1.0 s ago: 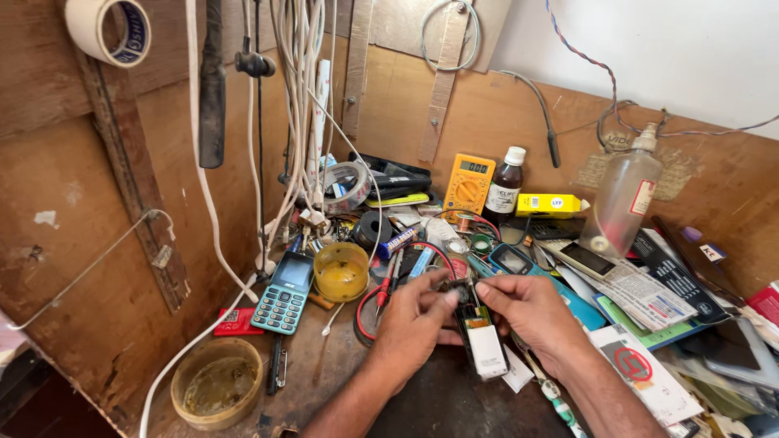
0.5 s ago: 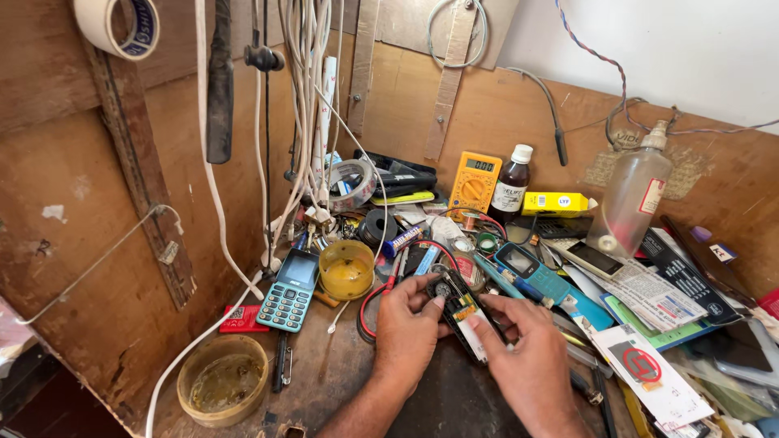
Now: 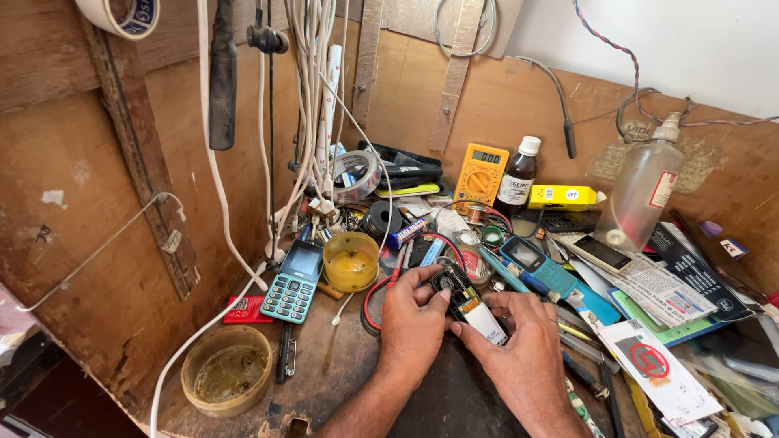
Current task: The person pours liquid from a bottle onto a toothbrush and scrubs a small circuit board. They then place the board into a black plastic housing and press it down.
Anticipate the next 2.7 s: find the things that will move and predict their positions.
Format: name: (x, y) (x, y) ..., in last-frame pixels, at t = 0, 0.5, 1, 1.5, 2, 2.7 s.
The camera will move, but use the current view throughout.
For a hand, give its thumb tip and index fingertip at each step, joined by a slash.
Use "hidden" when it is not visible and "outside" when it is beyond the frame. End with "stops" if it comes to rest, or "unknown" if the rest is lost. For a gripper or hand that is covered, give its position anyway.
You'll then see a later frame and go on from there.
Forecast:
right hand: (457, 330)/(489, 305) (460, 330)/(486, 307) (463, 331)/(486, 304) (467, 327)/(485, 296) (451, 257)/(448, 262) (454, 263)/(451, 263)

